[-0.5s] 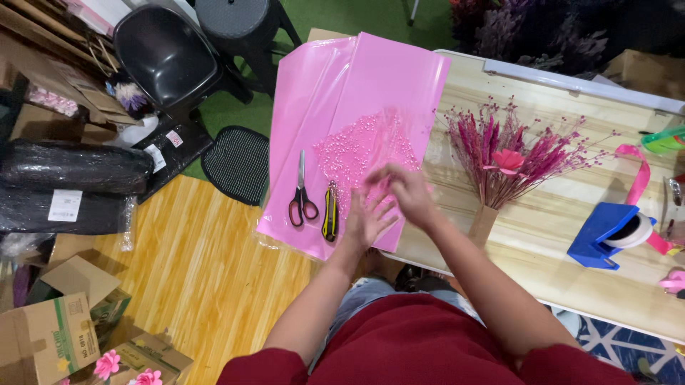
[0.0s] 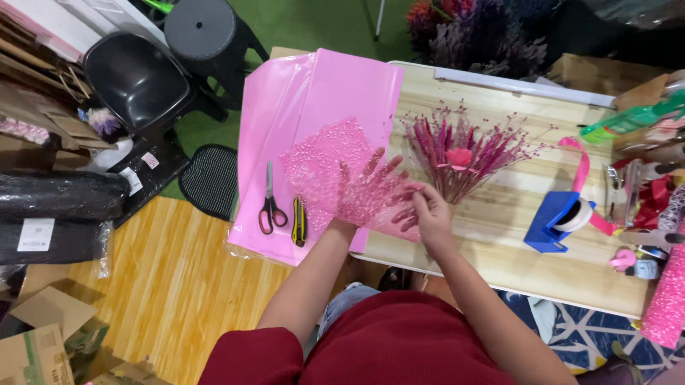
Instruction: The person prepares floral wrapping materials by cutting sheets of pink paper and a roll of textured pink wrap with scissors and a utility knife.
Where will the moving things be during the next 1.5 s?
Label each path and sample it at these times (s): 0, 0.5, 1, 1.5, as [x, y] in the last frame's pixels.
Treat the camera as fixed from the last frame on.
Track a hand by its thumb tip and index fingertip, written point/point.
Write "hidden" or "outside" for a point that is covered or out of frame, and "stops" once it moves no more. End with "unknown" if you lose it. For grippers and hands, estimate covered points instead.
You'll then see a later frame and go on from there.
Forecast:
pink pearl-dotted mesh sheet: [380, 197] [432, 198] [448, 201] [471, 211]
left hand: [341, 165]/[384, 148] [420, 197]/[453, 175] [445, 260]/[453, 226] [466, 234]/[466, 215]
right hand: [414, 199]/[406, 196] [484, 190]/[475, 185] [510, 196]/[503, 192] [540, 219]/[531, 217]

